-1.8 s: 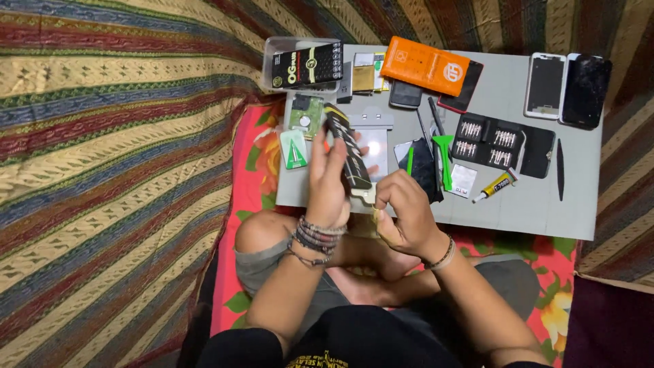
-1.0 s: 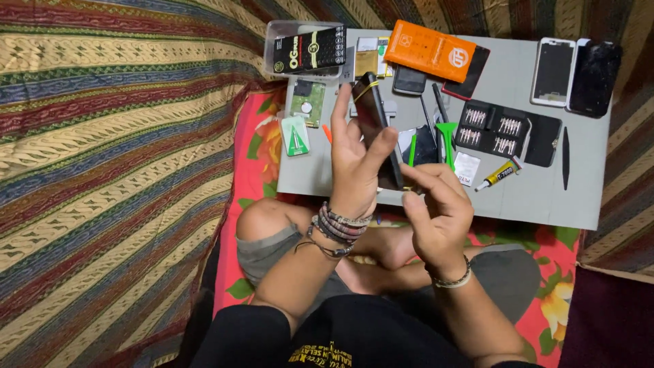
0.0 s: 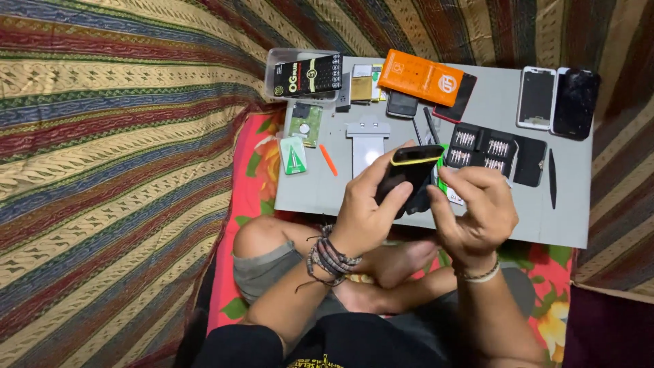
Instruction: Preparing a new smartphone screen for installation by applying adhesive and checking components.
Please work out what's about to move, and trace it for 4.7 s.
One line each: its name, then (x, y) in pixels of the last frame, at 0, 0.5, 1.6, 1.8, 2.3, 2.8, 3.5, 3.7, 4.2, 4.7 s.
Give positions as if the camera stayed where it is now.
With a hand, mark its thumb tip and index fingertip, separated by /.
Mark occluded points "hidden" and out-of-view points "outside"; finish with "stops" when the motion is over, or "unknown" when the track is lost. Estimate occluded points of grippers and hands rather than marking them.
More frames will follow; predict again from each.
black smartphone with white lettering on its back: (409, 179) (430, 180) (379, 203) (368, 203) (384, 198) (384, 199) (374, 180) (370, 176) (380, 192) (390, 195)
yellow rubber band: (416, 160) (429, 175) (421, 184) (437, 189) (437, 213) (434, 230) (433, 257) (439, 239) (421, 231) (428, 265)
left hand: (409, 181)/(409, 145) (416, 199)/(428, 156) (366, 214)/(373, 199) (363, 205)/(374, 183) (369, 187)/(379, 154) (372, 191)/(376, 146) (356, 173)/(358, 139) (356, 176)/(351, 132) (361, 192)/(385, 164) (380, 191)/(349, 139)
right hand: (428, 184)/(443, 171) (441, 166)/(443, 169) (433, 184)/(433, 188) (448, 190)/(444, 192) (442, 214)/(441, 214) (406, 238)/(413, 207) (395, 237)/(395, 225) (406, 229)/(417, 203) (397, 223)/(393, 230) (403, 232)/(413, 220)

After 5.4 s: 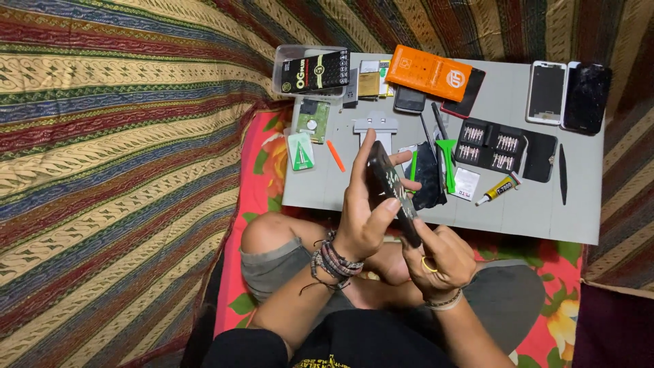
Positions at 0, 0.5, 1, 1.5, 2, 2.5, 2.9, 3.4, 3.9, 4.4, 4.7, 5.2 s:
black smartphone with white lettering on its back: (394, 194) (392, 180) (393, 183) (387, 181) (365, 177) (375, 187) (387, 198) (376, 196) (390, 203) (393, 201) (403, 202) (396, 216)
yellow rubber band: (428, 265) (430, 256) (422, 243) (423, 244) (416, 233) (415, 230) (411, 243) (402, 236) (417, 238) (419, 243) (420, 246) (419, 255)
left hand: (394, 202)/(369, 133) (372, 173)/(395, 140) (386, 188)/(380, 138) (394, 186)/(355, 135) (377, 179)/(337, 128) (399, 201)/(364, 144) (407, 215)/(387, 161) (394, 205)/(371, 160) (406, 215)/(387, 166) (413, 217)/(393, 164) (429, 218)/(414, 165) (420, 235)/(405, 181)
right hand: (406, 232)/(416, 223) (403, 228)/(416, 209) (404, 224)/(409, 204) (399, 228)/(400, 208) (390, 216)/(380, 197) (394, 228)/(391, 218) (395, 241)/(405, 246) (389, 232)/(397, 238) (400, 237)/(413, 246) (399, 239)/(415, 245) (406, 239)/(421, 249) (403, 255)/(417, 259)

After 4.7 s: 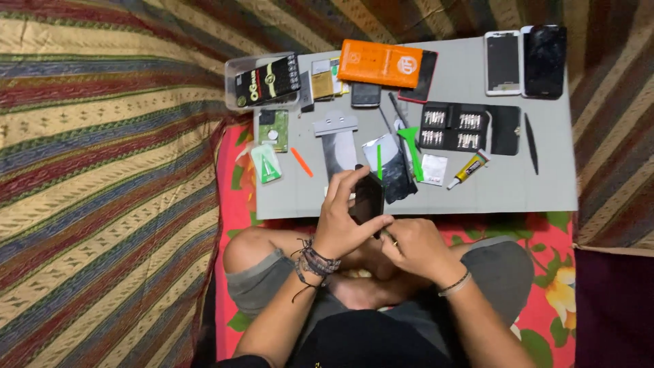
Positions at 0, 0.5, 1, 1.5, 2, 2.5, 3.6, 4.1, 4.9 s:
black smartphone with white lettering on its back: (368, 201) (363, 217) (312, 228) (270, 214) (261, 218) (270, 172) (274, 201) stops
yellow rubber band: (394, 242) (393, 251) (366, 256) hidden hidden hidden hidden (367, 219) (355, 210)
black replacement phone screen: (339, 153) (339, 153) (339, 153) (339, 153) (339, 153) (339, 153) (347, 154) (347, 154) (324, 152)
wide grey plastic clip: (335, 124) (335, 124) (335, 124) (335, 124) (335, 124) (335, 124) (340, 119) (340, 118) (301, 117)
wide cream plastic clip: (337, 193) (337, 193) (337, 193) (337, 193) (337, 193) (337, 193) (349, 189) (354, 190) (336, 187)
left hand: (390, 216)/(366, 165) (385, 234)/(363, 182) (347, 235)/(323, 192) (313, 211)/(289, 183) (295, 214)/(275, 187) (320, 177)/(299, 143) (333, 129)/(325, 115) (331, 125)/(322, 109) (303, 131)/(292, 105)
right hand: (379, 238)/(396, 245) (377, 255)/(392, 256) (355, 256)/(368, 262) (347, 228)/(349, 214) (356, 209)/(364, 205) (358, 215)/(350, 216) (377, 196)/(370, 201) (372, 198)/(369, 201) (359, 187)/(359, 194)

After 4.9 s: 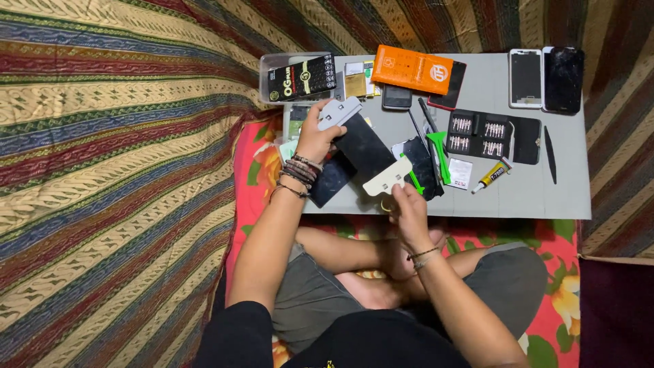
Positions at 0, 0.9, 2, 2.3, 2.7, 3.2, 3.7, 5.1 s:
black replacement phone screen: (364, 147) (365, 149) (368, 162) (367, 161) (372, 164) (377, 165) (380, 167) (394, 187)
wide grey plastic clip: (339, 113) (332, 129) (328, 156) (324, 157) (330, 161) (334, 164) (338, 155) (332, 185)
wide cream plastic clip: (388, 177) (403, 166) (409, 165) (409, 160) (414, 165) (423, 163) (436, 168) (460, 192)
left hand: (341, 127)/(330, 101) (328, 124)/(321, 114) (341, 153)/(331, 141) (338, 152)/(327, 142) (341, 157)/(330, 146) (336, 161)/(336, 148) (340, 169)/(337, 147) (319, 184)/(330, 171)
right hand: (393, 184)/(391, 191) (417, 168)/(410, 171) (412, 159)/(411, 168) (418, 161)/(416, 174) (413, 167)/(414, 172) (421, 162)/(423, 171) (416, 173)/(425, 166) (441, 193)/(459, 176)

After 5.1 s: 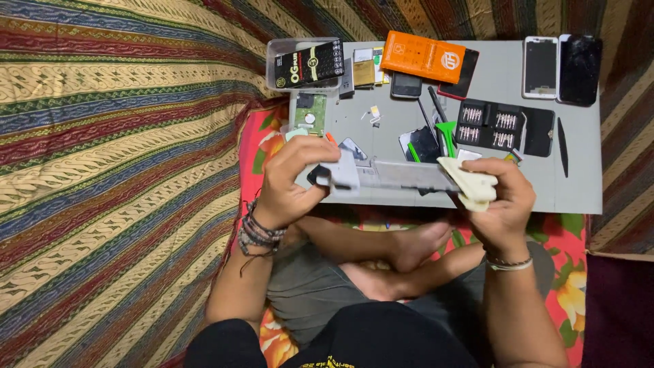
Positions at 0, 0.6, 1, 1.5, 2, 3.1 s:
black replacement phone screen: (401, 176) (327, 76) (329, 65) stops
wide grey plastic clip: (337, 172) (291, 79) (294, 65) stops
wide cream plastic clip: (469, 183) (365, 67) (367, 59) (364, 58) (364, 59) (391, 70)
left hand: (324, 171)/(335, 157) (289, 78)/(283, 73) (294, 60)/(283, 54) (294, 60)/(281, 55) (288, 62)/(275, 55) (290, 63)/(280, 62)
right hand: (449, 184)/(468, 166) (366, 66)/(369, 75) (367, 56)/(371, 65) (365, 52)/(373, 60) (377, 54)/(378, 67) (398, 66)/(406, 89)

